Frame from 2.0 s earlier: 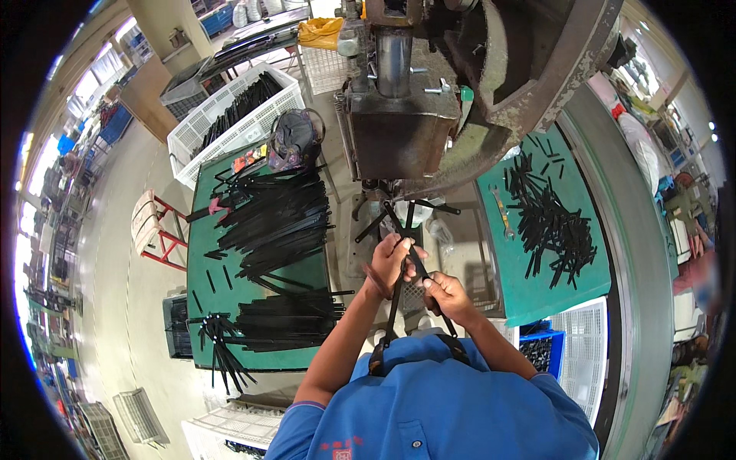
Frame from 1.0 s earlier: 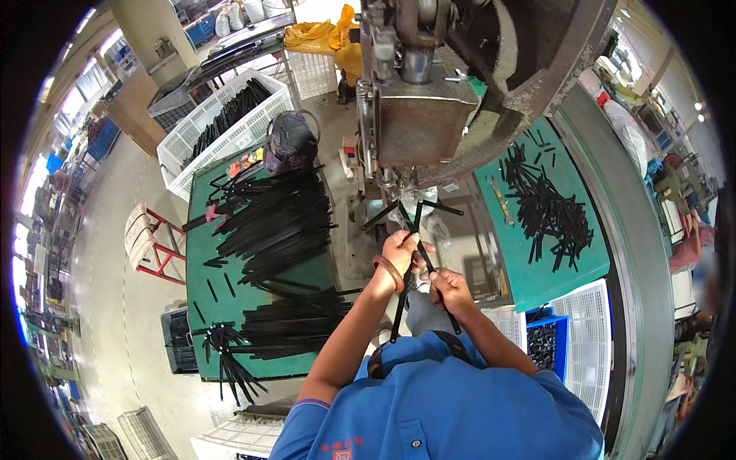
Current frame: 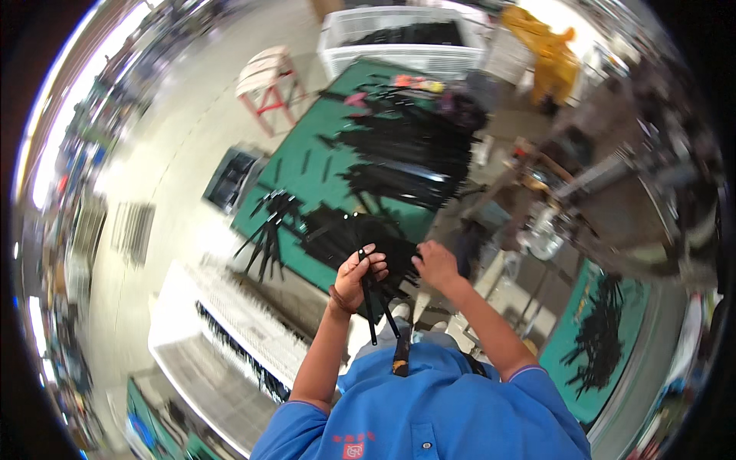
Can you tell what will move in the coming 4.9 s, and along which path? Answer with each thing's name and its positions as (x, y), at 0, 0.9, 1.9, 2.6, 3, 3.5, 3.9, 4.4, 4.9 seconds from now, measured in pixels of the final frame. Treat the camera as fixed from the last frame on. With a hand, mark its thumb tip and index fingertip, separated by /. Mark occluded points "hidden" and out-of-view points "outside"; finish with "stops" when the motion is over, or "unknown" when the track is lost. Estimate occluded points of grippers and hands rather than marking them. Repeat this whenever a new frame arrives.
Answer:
black riveted strip linkage: (367, 276) (285, 242) (278, 223) hidden hidden hidden hidden hidden hidden
long black metal strip: hidden hidden (381, 255) (463, 284) (482, 276) (516, 276) (514, 273) (507, 272) (508, 277)
long black metal strip: hidden hidden (417, 262) (492, 260) (481, 262) (516, 278) (514, 276) (507, 275) (509, 280)
left hand: (368, 259)/(374, 246) (292, 242)/(299, 230) (390, 255)/(391, 226) (462, 263)/(463, 263) (482, 262)/(485, 254) (528, 260)/(530, 252) (530, 246)/(533, 243) (520, 253)/(521, 252) (512, 258)/(515, 264)
right hand: (413, 260)/(418, 248) (419, 247)/(425, 242) (435, 281)/(435, 282) (499, 308)/(496, 311) (503, 292)/(506, 292) (518, 212)/(527, 200) (555, 236)/(560, 228) (538, 227)/(537, 229) (531, 245)/(532, 247)

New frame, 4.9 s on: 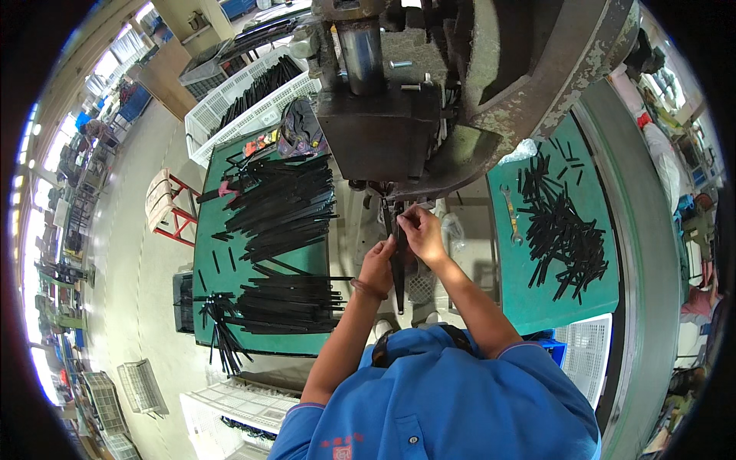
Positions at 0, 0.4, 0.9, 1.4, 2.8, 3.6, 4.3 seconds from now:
long black metal strip: (397, 258) (381, 254) (379, 252) (377, 251) (381, 274) (383, 287) (379, 285)
long black metal strip: (400, 260) (412, 249) (406, 253) (408, 251) (398, 273) (399, 279) (394, 277)
left hand: (391, 239)/(399, 242) (382, 265)/(389, 261) (379, 262)/(387, 261) (378, 262)/(384, 261) (379, 248)/(383, 253) (376, 244)/(380, 250) (375, 243)/(380, 248)
right hand: (397, 218)/(402, 218) (389, 209)/(395, 208) (404, 242)/(411, 247) (406, 239)/(413, 244) (387, 198)/(390, 203) (532, 266)/(543, 269) (534, 279)/(543, 280)

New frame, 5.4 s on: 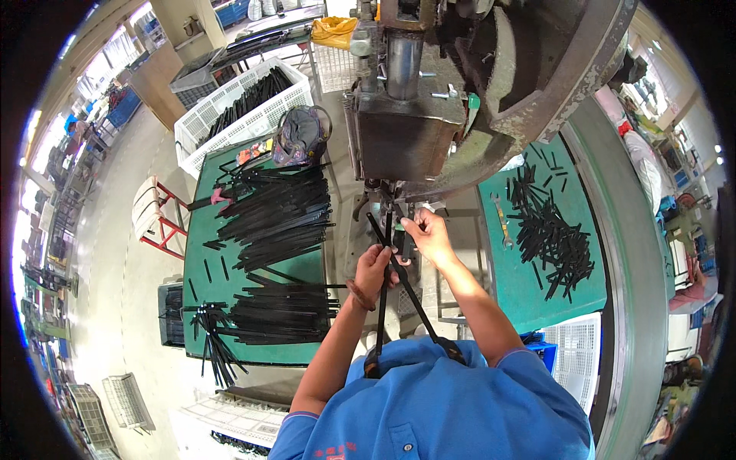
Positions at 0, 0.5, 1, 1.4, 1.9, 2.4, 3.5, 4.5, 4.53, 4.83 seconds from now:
long black metal strip: (384, 282) (381, 280) (384, 283) (375, 282) (336, 325) (353, 328) (376, 307) (394, 279) stops
long black metal strip: (403, 277) (400, 277) (404, 277) (393, 273) (351, 314) (368, 319) (394, 296) (413, 277) stops
short black metal strip: (406, 238) (402, 230) (409, 223) (404, 211) (335, 253) (354, 253) (412, 236) (432, 223) stops
short black metal strip: (409, 245) (436, 264) (439, 280) (436, 272) (384, 236) (377, 228) (381, 223) (374, 228) stops
left hand: (388, 248)/(395, 253) (387, 246)/(393, 253) (389, 244)/(396, 251) (378, 247)/(384, 253) (323, 292)/(332, 293) (342, 296)/(350, 300) (381, 270)/(388, 274) (406, 250)/(411, 252) stops
right hand: (402, 220)/(416, 230) (438, 245)/(434, 256) (446, 262)/(440, 272) (442, 254)/(436, 260) (386, 218)/(384, 232) (401, 191)/(403, 178) (404, 199)/(403, 199) (418, 289)/(406, 294) stops

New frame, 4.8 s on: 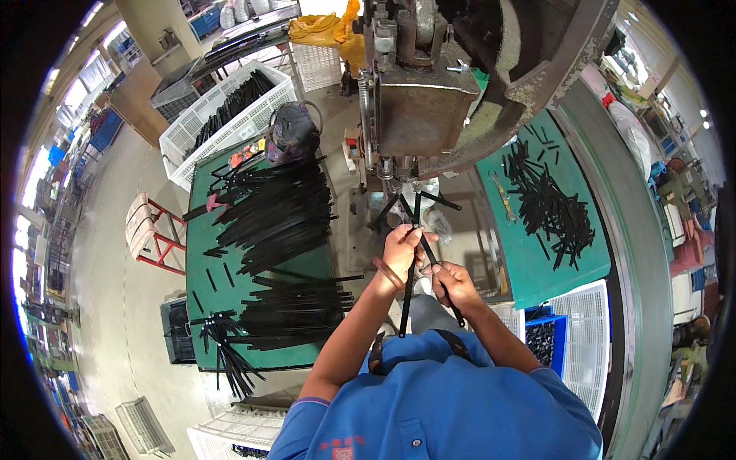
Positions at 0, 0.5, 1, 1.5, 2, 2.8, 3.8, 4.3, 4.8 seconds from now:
long black metal strip: (411, 264) (362, 275) (307, 376) (279, 386) (229, 358) hidden hidden hidden hidden
long black metal strip: (432, 259) (373, 275) (310, 373) (281, 383) (230, 360) hidden hidden hidden hidden
short black metal strip: (440, 200) (363, 218) (267, 340) (240, 352) hidden hidden hidden hidden hidden
short black metal strip: (385, 210) (335, 240) (251, 379) (230, 392) hidden hidden hidden hidden hidden
long black metal strip: hidden hidden hidden (299, 276) (328, 272) (387, 215) (399, 245) (405, 242) (406, 242)
long black metal strip: hidden hidden hidden hidden hidden (342, 269) (399, 250) (405, 245) (405, 246)
left hand: (420, 229)/(424, 231) (368, 259)/(365, 253) (291, 369)/(288, 352) (265, 379)/(260, 362) (223, 349)/(215, 342) (345, 268)/(352, 258) (393, 232)/(395, 224) (398, 217)/(400, 212) (401, 221)/(403, 217)
right hand: (437, 266)/(425, 275) (383, 300)/(380, 295) (335, 290)/(332, 274) (330, 272)/(332, 268) (360, 281)/(363, 287) (424, 257)/(419, 255) (407, 182)/(406, 173) (423, 179)/(421, 171) (415, 177)/(414, 179)

